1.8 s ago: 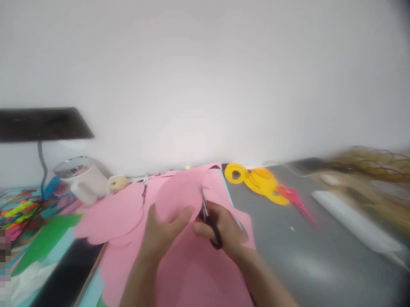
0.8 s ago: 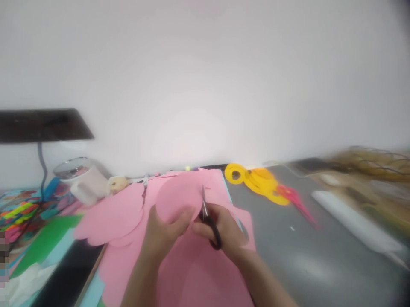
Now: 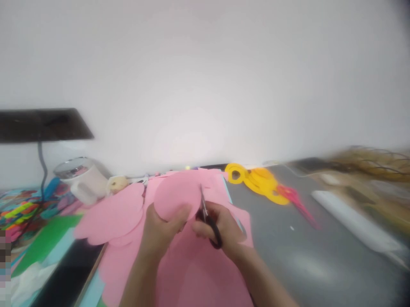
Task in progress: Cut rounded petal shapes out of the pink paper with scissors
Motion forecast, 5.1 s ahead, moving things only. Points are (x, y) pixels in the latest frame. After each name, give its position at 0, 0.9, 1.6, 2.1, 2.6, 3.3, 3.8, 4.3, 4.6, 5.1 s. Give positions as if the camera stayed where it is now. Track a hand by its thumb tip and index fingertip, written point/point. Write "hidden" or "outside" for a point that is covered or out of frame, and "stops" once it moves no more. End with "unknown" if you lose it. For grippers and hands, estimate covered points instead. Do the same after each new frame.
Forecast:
pink paper offcut strip: (239, 215) (238, 211) (237, 213) (237, 211) (237, 211) (235, 208) stops
left hand: (190, 206)/(178, 226) (191, 207)/(183, 217) (189, 201)/(180, 226) (191, 207)/(178, 226) (189, 205)/(177, 227) (192, 208)/(183, 222) (193, 208)/(187, 207) (189, 203)/(180, 225) (190, 206)/(183, 223) (191, 207)/(178, 227)
right hand: (188, 227)/(195, 223) (186, 227)/(203, 224) (187, 228)/(193, 225) (185, 230)/(201, 222) (187, 229)/(199, 223) (186, 228)/(200, 222) (186, 228)/(202, 223) (188, 228)/(197, 223) (186, 228)/(198, 224) (183, 228)/(204, 224)

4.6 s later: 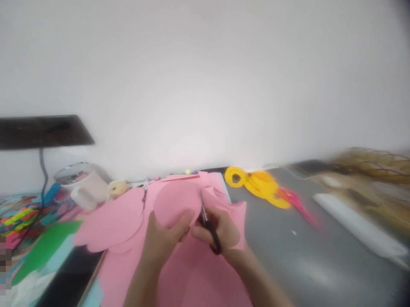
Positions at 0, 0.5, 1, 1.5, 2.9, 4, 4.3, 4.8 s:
pink paper offcut strip: (234, 211) (232, 212) (232, 213) (232, 212) (232, 212) (230, 206) (228, 202) (228, 202)
left hand: (191, 211)/(184, 229) (191, 212)/(179, 233) (190, 211)/(179, 230) (190, 208)/(181, 233) (189, 210)/(179, 229) (187, 210)/(176, 234) (188, 212)/(177, 236) (186, 210)/(175, 232)

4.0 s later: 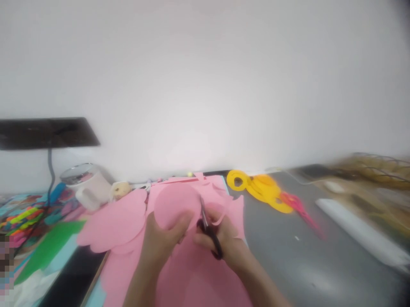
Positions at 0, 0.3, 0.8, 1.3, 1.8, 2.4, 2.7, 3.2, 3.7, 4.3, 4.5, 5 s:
black-handled scissors: (208, 229) (209, 229) (209, 229) (209, 229) (209, 229) (209, 228) (208, 228) (220, 215) (206, 236) (209, 231) stops
pink paper offcut strip: (234, 209) (232, 205) (232, 206) (233, 206) (233, 206) (233, 205) (233, 205) (241, 204) (235, 216) stops
left hand: (190, 212)/(180, 236) (192, 214)/(181, 238) (190, 212)/(179, 234) (188, 211)/(178, 230) (191, 211)/(186, 214) (191, 213)/(187, 214) (190, 211)/(186, 217) (175, 198)/(176, 229) (186, 205)/(181, 227) (185, 205)/(186, 228) stops
right hand: (188, 240)/(201, 228) (190, 240)/(204, 227) (193, 238)/(204, 226) (198, 238)/(203, 227) (195, 238)/(201, 225) (192, 240)/(203, 226) (194, 235)/(201, 226) (203, 213)/(204, 209) (187, 243)/(190, 235) (190, 237)/(197, 233) (189, 235)/(198, 233) (189, 235)/(195, 232)

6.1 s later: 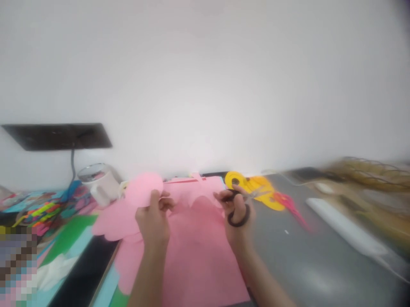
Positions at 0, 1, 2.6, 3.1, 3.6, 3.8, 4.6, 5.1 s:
black-handled scissors: (242, 203) (232, 222) (262, 232) stops
round pink paper petal: (144, 190) hidden (151, 266) stops
pink paper offcut strip: (205, 200) (205, 200) (190, 214) (217, 232) (216, 222) hidden hidden hidden
left hand: (160, 190)/(161, 195) (146, 213)/(152, 209) unknown
right hand: (237, 193)/(232, 190) (216, 211)/(219, 211) (201, 236)/(189, 236) (224, 220)/(221, 236) (209, 237)/(201, 237) (224, 228)/(205, 231) (228, 244)/(217, 246) unknown

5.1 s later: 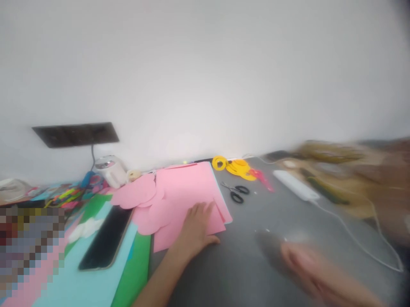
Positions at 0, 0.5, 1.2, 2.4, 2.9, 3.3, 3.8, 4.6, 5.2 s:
black-handled scissors: (235, 192) (235, 192) (235, 192) (235, 192) (234, 192) (233, 192) (218, 197) (222, 170) (201, 164)
large pink paper sheet: (186, 201) (186, 201) (187, 195) (217, 161) (182, 167) (164, 160) (155, 156) (154, 142) (153, 145)
left hand: (217, 241)/(215, 204) (211, 220)/(213, 226) (202, 206)/(202, 218) (179, 202)/(176, 196) (197, 200)/(190, 191) (182, 189)/(182, 190) (178, 175)/(172, 172) (175, 161)/(173, 159) (179, 166)/(177, 166)

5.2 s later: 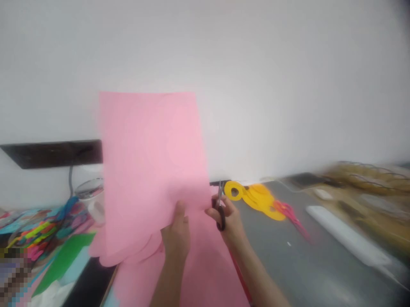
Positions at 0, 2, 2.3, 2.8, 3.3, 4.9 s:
black-handled scissors: (219, 207) (206, 226) (212, 224) (215, 223) stops
large pink paper sheet: (153, 169) (140, 184) (150, 183) (153, 184) (155, 184) (157, 182)
left hand: (187, 204)/(183, 202) (191, 206)/(189, 214) (198, 206)/(193, 206) (200, 209)/(193, 206) (201, 208)/(202, 230) (198, 213)/(192, 209)
right hand: (205, 208)/(213, 200) (188, 231)/(200, 223) (194, 229)/(206, 219) (197, 224)/(217, 220) (197, 221)/(217, 223) (199, 223)/(203, 222)

